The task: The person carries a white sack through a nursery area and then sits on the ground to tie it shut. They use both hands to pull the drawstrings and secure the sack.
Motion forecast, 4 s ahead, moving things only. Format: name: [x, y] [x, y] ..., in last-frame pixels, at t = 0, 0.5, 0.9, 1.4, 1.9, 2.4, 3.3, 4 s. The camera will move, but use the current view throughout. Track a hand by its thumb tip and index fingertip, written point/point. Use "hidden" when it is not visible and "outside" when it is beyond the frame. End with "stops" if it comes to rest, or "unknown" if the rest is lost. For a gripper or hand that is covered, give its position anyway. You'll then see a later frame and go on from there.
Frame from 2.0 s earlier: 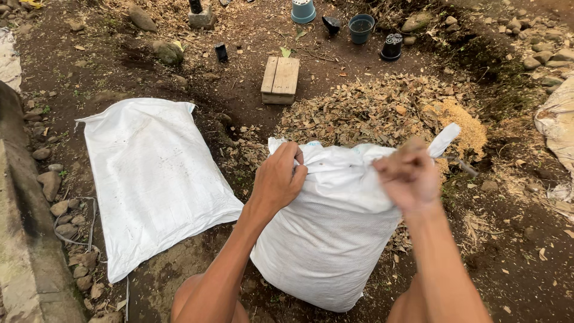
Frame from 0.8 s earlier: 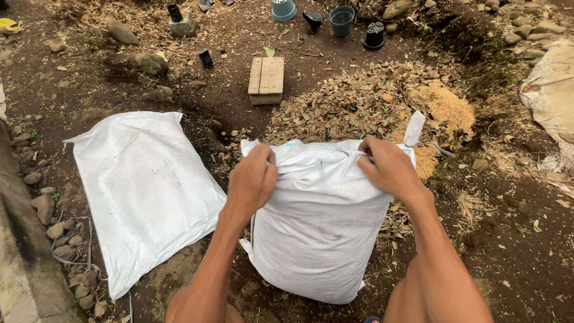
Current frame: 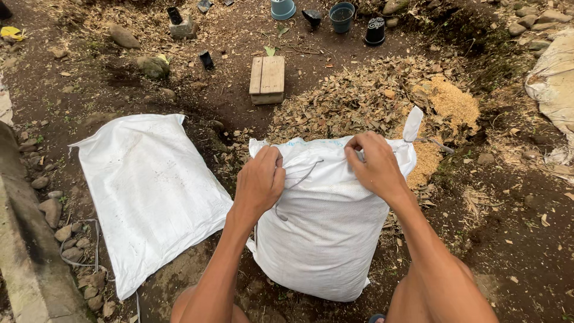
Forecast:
grey drawstring: [300, 178] [300, 178] [291, 189] [315, 203] [316, 181] [320, 172] [331, 169] [340, 138]
left hand: [279, 167]/[277, 164] [284, 161]/[277, 150] [302, 163]/[307, 147] [312, 169]/[303, 161] [315, 166]/[304, 161] [314, 166]/[303, 162] [314, 166]/[305, 157] [316, 162]/[305, 157]
right hand: [345, 152]/[350, 150] [338, 152]/[343, 153] [331, 162]/[337, 159] [337, 155]/[343, 154] [351, 142]/[351, 147] [353, 137]/[349, 149] [359, 149]/[349, 148] [398, 122]/[382, 130]

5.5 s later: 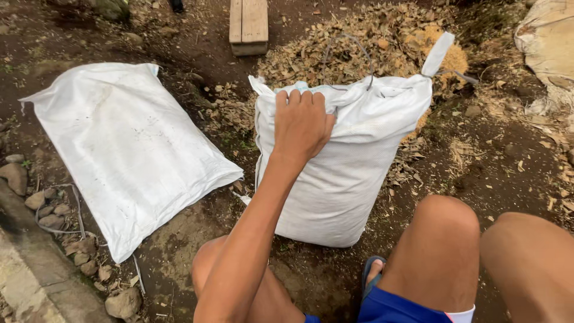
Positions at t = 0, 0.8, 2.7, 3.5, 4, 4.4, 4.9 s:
grey drawstring: [363, 56] [363, 56] [363, 56] [363, 56] [347, 55] [349, 56] [387, 73]
left hand: [340, 107]/[322, 99] [336, 110]/[319, 103] [325, 116]/[312, 109] [323, 110]/[307, 101] [314, 117]/[301, 110] [310, 115]/[299, 106] [306, 114]/[297, 109]

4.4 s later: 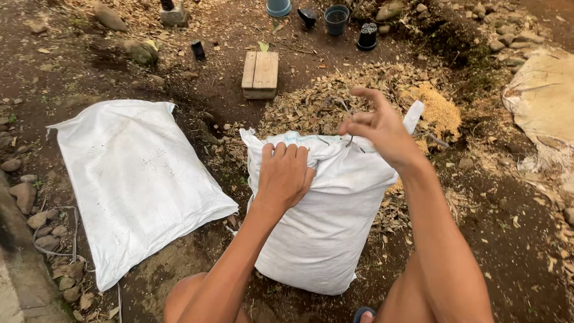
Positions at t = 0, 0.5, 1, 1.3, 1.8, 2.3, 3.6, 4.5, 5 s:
white sack of dry leaves: [316, 211] [316, 209] [314, 210] [315, 210] [315, 211] [313, 208] [308, 202] stops
grey drawstring: [348, 121] [379, 141] [400, 202] [376, 200] [341, 208] [349, 200] [340, 196] [356, 152] [360, 162]
left hand: [312, 167]/[302, 158] [309, 166]/[301, 160] [307, 165]/[300, 157] [305, 167]/[297, 161] [308, 164]/[306, 148] [337, 178]/[328, 176] [339, 193]/[327, 195] [338, 189]/[326, 193] [333, 193]/[322, 198]
right hand: [350, 127]/[354, 94] [403, 104]/[401, 98] [366, 143]/[365, 138] [353, 156]/[357, 146] [343, 167]/[350, 159] [337, 150]/[344, 158] [339, 158]/[330, 153] [365, 107]/[354, 126] [364, 148]/[367, 157]

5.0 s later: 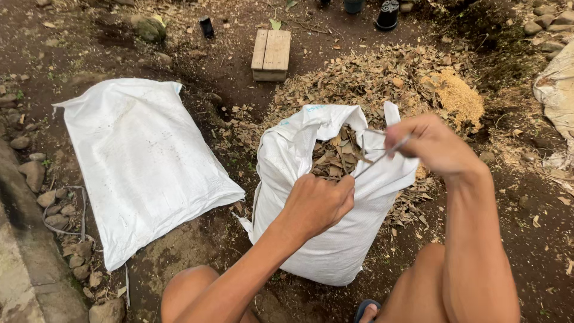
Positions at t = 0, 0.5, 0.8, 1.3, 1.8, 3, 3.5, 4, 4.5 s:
grey drawstring: [381, 156] [395, 136] [402, 146] [387, 104] [383, 115] [455, 122] [450, 196] [338, 199] [339, 198]
left hand: [351, 190]/[338, 194] [351, 191]/[339, 194] [350, 188]/[338, 191] [353, 179]/[342, 184] [353, 181]/[341, 185] [354, 184]/[341, 188] [349, 179]/[335, 183] stops
right hand: [387, 141]/[390, 152] [435, 81]/[426, 97] [436, 88]/[420, 134] [360, 152]/[355, 140] [360, 143]/[373, 137] [431, 145]/[433, 104] [444, 139]/[420, 126] [374, 144]/[374, 135] [372, 139]/[379, 135]

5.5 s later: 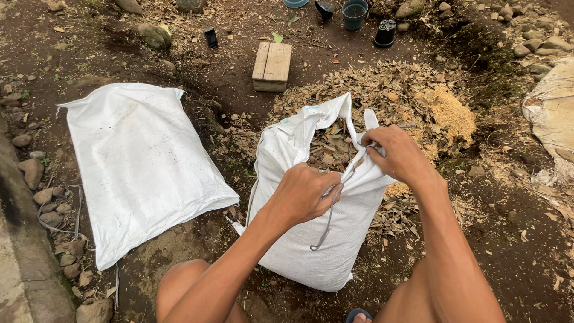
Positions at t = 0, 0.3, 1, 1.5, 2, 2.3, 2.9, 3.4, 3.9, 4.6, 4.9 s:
grey drawstring: [334, 199] [335, 201] [335, 197] [332, 197] [353, 192] [355, 188] [354, 188] [353, 185] [334, 181] [341, 171] [362, 142]
left hand: [340, 188]/[331, 188] [340, 187]/[330, 189] [340, 186]/[329, 187] [336, 186]/[325, 186] [336, 186]/[327, 184] [335, 185]/[326, 184] [335, 185]/[325, 185] [334, 183]/[324, 182] [325, 172]/[322, 160] [334, 176]/[334, 167] [338, 177]/[335, 169]
right hand: [368, 152]/[367, 145] [367, 146]/[368, 141] [371, 146]/[373, 141] [371, 136]/[370, 136] [373, 134]/[367, 137] [371, 136]/[364, 135] [371, 135]/[364, 135] [367, 135]/[363, 136] [355, 130]/[351, 133] [384, 115]/[378, 116] [392, 116]/[361, 121]

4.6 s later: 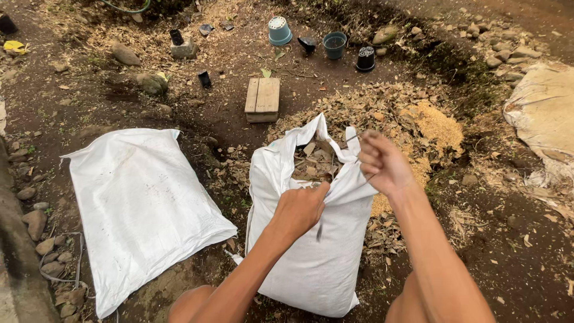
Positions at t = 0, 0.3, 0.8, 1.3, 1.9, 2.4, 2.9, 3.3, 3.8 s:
grey drawstring: [330, 193] [345, 163] [357, 163] [383, 160] [415, 130] [333, 227] stops
left hand: [326, 198]/[324, 189] [329, 199]/[325, 191] [339, 198]/[325, 192] [339, 201]/[324, 191] [339, 199]/[324, 189] [336, 193]/[325, 186] [337, 196]/[325, 189] [337, 207]/[327, 198] [335, 210]/[328, 202]
right hand: [365, 136]/[359, 137] [372, 136]/[345, 144] [378, 137]/[358, 132] [415, 129]/[389, 125] [442, 167]/[410, 176] [368, 216]/[336, 183] [367, 162]/[361, 152] [359, 165]/[354, 152] [358, 160]/[346, 147]

